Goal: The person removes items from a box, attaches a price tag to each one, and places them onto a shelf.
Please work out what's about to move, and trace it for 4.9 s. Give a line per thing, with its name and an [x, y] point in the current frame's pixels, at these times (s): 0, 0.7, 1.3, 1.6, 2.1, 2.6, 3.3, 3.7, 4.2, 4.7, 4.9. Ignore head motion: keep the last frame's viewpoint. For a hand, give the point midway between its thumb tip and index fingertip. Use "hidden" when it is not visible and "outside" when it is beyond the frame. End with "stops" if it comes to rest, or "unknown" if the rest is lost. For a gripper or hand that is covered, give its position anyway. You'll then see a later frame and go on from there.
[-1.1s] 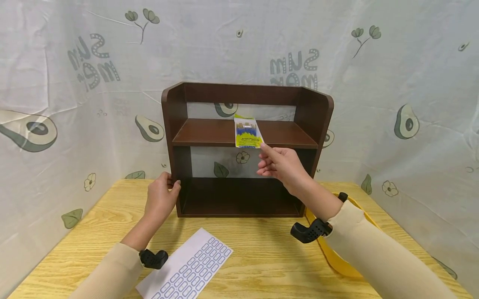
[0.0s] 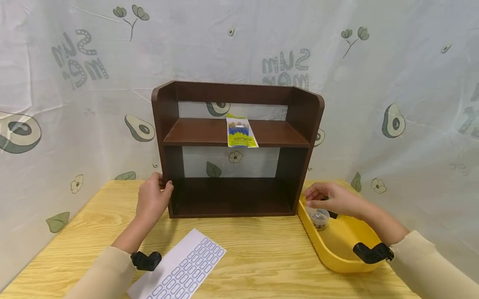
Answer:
clear round container of metal pins: [320, 218] [317, 217] [317, 217] [317, 216] [316, 213] [318, 205] [307, 201] [290, 210] [268, 223] [252, 238] [249, 242]
right hand: [310, 202] [320, 212] [320, 213] [320, 214] [320, 214] [322, 201] [312, 199] [294, 207] [274, 220] [256, 236] [253, 239]

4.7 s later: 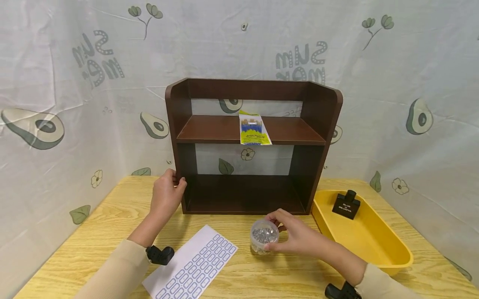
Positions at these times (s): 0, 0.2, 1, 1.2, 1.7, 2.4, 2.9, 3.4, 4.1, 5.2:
clear round container of metal pins: [264, 238] [261, 241] [258, 248] stops
white sheet of blue-bordered price labels: [192, 266] [192, 266] [192, 266] [192, 266] [192, 266] [192, 266] [192, 266] [195, 263] [205, 224] [249, 196]
left hand: [185, 178] [186, 178] [185, 178] [186, 178] [187, 178] [193, 226] [204, 242] [205, 237] [219, 197] [228, 185]
right hand: [269, 235] [265, 238] [261, 244] [261, 245] [261, 244] [265, 237] [269, 228] [271, 221] [265, 205] [280, 196]

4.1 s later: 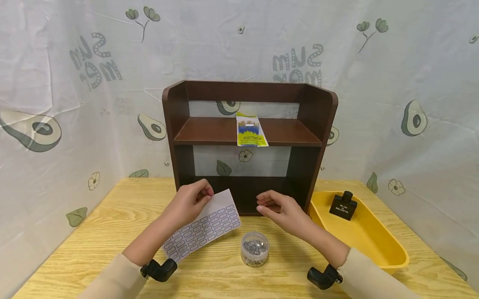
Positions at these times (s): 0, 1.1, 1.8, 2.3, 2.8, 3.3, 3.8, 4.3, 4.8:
white sheet of blue-bordered price labels: [202, 226] [246, 198] [259, 194] [257, 194] [254, 196] [257, 194] [249, 195] stops
left hand: [216, 198] [225, 187] [235, 197] [235, 198] [239, 199] [246, 199] [248, 201] [248, 205] [247, 205]
right hand: [262, 206] [277, 197] [291, 195] [291, 195] [286, 187] [253, 199] [249, 198] stops

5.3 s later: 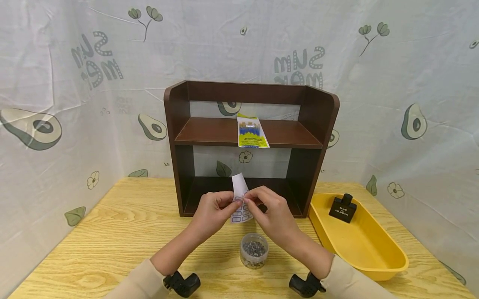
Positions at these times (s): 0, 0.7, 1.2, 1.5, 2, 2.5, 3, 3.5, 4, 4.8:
white sheet of blue-bordered price labels: [242, 199] [233, 199] [212, 211] [213, 219] [205, 232] [194, 241] [194, 245] [189, 245] stops
small price sticker: hidden [252, 201] [268, 209] [272, 214] [273, 220] [272, 224] [273, 227] [272, 233] [265, 246] [260, 266]
left hand: [246, 204] [230, 200] [207, 205] [200, 213] [185, 234] [171, 244] [166, 248] [170, 239] [223, 227] [255, 241]
right hand: [250, 202] [262, 204] [276, 213] [281, 218] [282, 223] [282, 227] [281, 229] [281, 235] [275, 248] [268, 265]

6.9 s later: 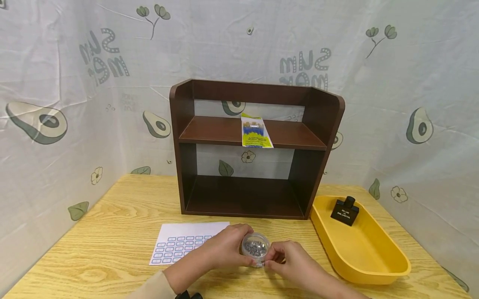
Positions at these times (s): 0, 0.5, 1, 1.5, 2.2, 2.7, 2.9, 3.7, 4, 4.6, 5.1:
clear round container of metal pins: [255, 250] [256, 250] [256, 248] [256, 250] [255, 249] [256, 249] [255, 250] [255, 250] [255, 250] [253, 249] [242, 238]
left hand: [260, 249] [260, 249] [260, 249] [260, 249] [260, 249] [260, 247] [251, 231] [181, 171] [185, 171] [188, 173] [188, 174]
right hand: [269, 266] [266, 251] [261, 252] [264, 252] [261, 246] [262, 247] [261, 247] [261, 247] [261, 247] [260, 247] [249, 234]

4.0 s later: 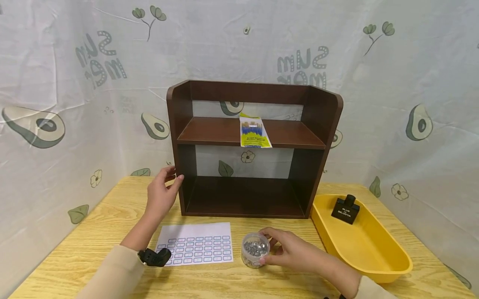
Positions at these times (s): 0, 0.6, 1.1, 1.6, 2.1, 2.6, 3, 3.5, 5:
clear round container of metal pins: [255, 250] [253, 250] [242, 238] [230, 214] [226, 205] [224, 202] stops
right hand: [261, 247] [260, 247] [249, 235] [237, 211] [234, 202] [231, 199] [229, 198] [229, 196] [260, 205]

